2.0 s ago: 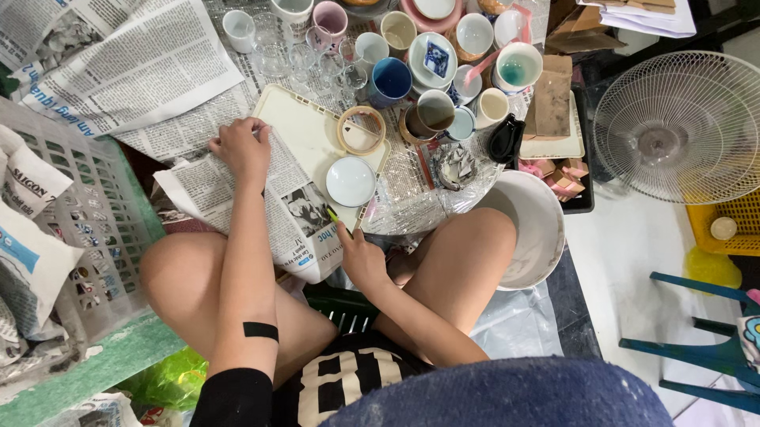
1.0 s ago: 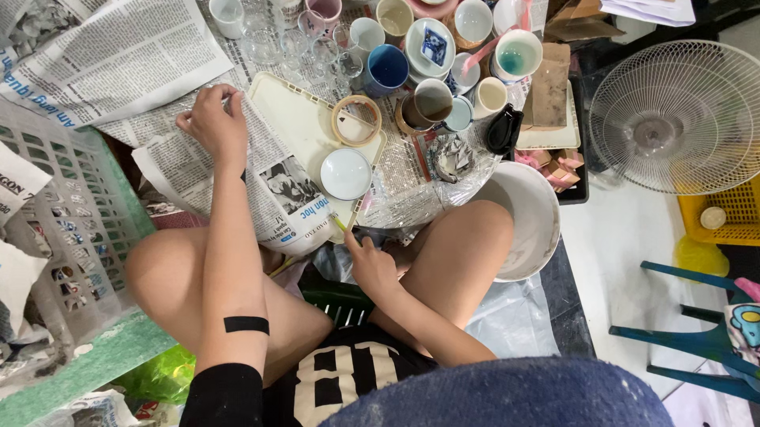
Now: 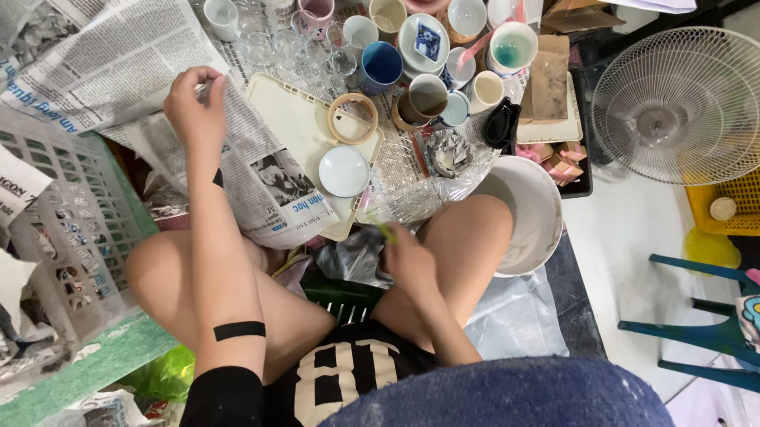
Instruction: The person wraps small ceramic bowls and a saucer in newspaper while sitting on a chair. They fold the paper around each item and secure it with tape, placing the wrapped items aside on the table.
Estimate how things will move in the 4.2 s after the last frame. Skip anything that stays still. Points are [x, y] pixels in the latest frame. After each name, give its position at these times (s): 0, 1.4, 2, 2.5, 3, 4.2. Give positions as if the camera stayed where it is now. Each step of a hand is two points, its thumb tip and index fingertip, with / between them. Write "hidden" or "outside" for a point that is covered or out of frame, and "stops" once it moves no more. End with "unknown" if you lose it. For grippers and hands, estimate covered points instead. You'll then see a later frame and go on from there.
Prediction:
folded newspaper piece with blue headline: [237, 172] [257, 161] [259, 160] [269, 160] stops
yellow-green utility knife: [387, 234] [403, 195] stops
left hand: [220, 77]/[217, 80] [325, 222]/[326, 217] [330, 225]/[325, 220] [329, 226]/[326, 223] [329, 213]/[326, 210] [313, 216]/[319, 208]
right hand: [392, 245]/[389, 228] [343, 214]/[339, 216] [341, 214]/[336, 217] [340, 222]/[339, 223] [333, 225]/[332, 216] [339, 226]/[347, 203]

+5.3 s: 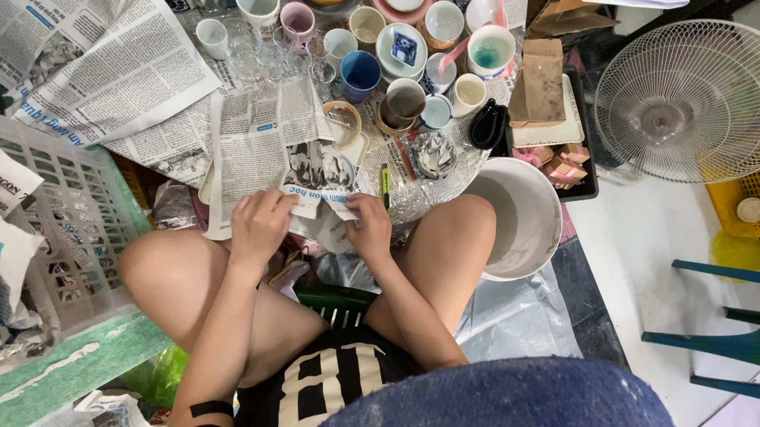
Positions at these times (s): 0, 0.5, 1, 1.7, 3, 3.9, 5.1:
folded newspaper piece with blue headline: [273, 160] [274, 161] [273, 148] [273, 155] [305, 168] [279, 160] [227, 159]
yellow-green utility knife: [385, 187] [385, 187] [385, 187] [385, 187] [379, 207] [375, 208] [384, 206]
left hand: [286, 206]/[294, 197] [287, 208]/[291, 200] [260, 185]/[255, 183] [322, 239]/[305, 210] [299, 209]/[281, 221] [249, 183]/[230, 174] [227, 192]/[219, 196]
right hand: [348, 216]/[350, 205] [346, 219]/[352, 202] [357, 210]/[361, 201] [344, 233]/[347, 202] [381, 204]/[362, 189] [372, 212]/[370, 187] [388, 205]/[372, 186]

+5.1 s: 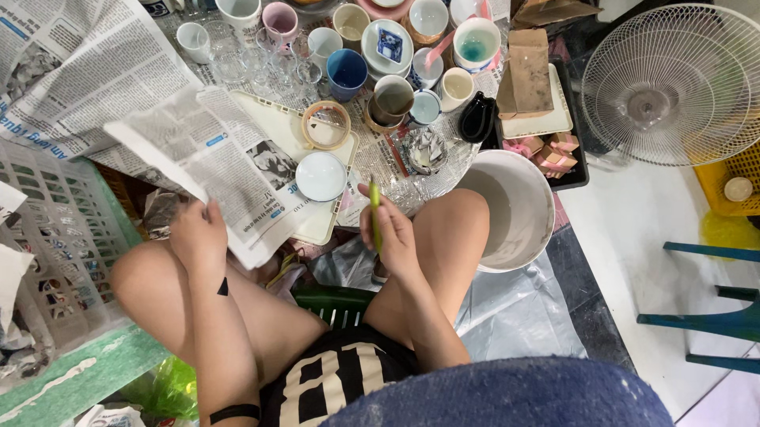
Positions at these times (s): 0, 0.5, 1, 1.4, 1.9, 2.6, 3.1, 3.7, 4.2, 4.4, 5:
folded newspaper piece with blue headline: [216, 168] [216, 172] [220, 170] [219, 166] [224, 177] [239, 174] [249, 174] [240, 177] [239, 173] [240, 173] [224, 177]
yellow-green utility knife: [375, 210] [376, 216] [348, 202] [353, 204] [368, 173] [395, 170] [355, 190] [333, 221] [305, 237] [312, 234] [288, 146]
small white saucer: [321, 177] [321, 177] [321, 177] [321, 177] [327, 180] [366, 176] stops
left hand: [217, 201]/[209, 206] [250, 214]/[209, 198] [263, 230]/[254, 196] [256, 224]/[254, 219] [285, 235]/[286, 233] [295, 217]/[296, 211] [291, 210]/[293, 204] [278, 214]/[279, 210] [275, 168]/[251, 132] [284, 153]/[257, 119] [252, 136]/[226, 107]
right hand: [380, 208]/[363, 189] [386, 206]/[362, 201] [349, 201]/[337, 209] [352, 197]/[343, 210] [348, 185]/[360, 180] [391, 178]/[397, 171] [342, 194]/[344, 193] [327, 225]/[331, 215] [307, 245]/[308, 228] [305, 239]/[310, 234] [283, 160]/[294, 142]

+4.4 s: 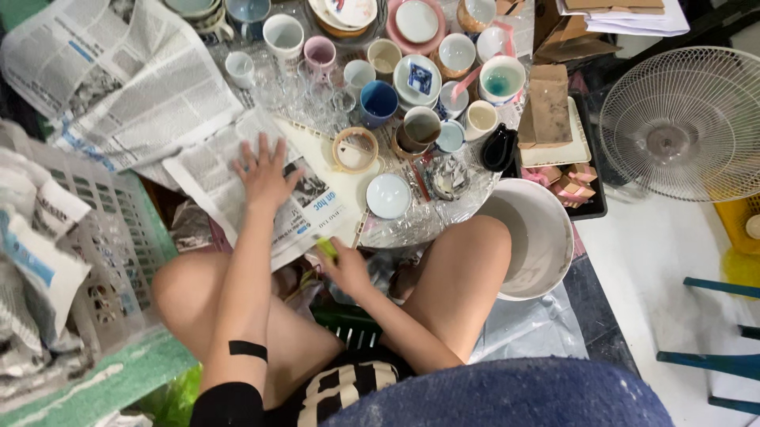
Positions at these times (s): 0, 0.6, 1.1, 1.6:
folded newspaper piece with blue headline: [261, 187] [247, 191] [274, 208] [279, 205]
yellow-green utility knife: [327, 248] [307, 163] [338, 190] [334, 168]
left hand: [303, 170]/[280, 138] [274, 154]/[253, 126] [288, 177]/[301, 151] [315, 164]/[303, 134]
right hand: [320, 252]/[325, 248] [302, 176]/[314, 160] [337, 200]/[345, 192] [336, 182]/[337, 161]

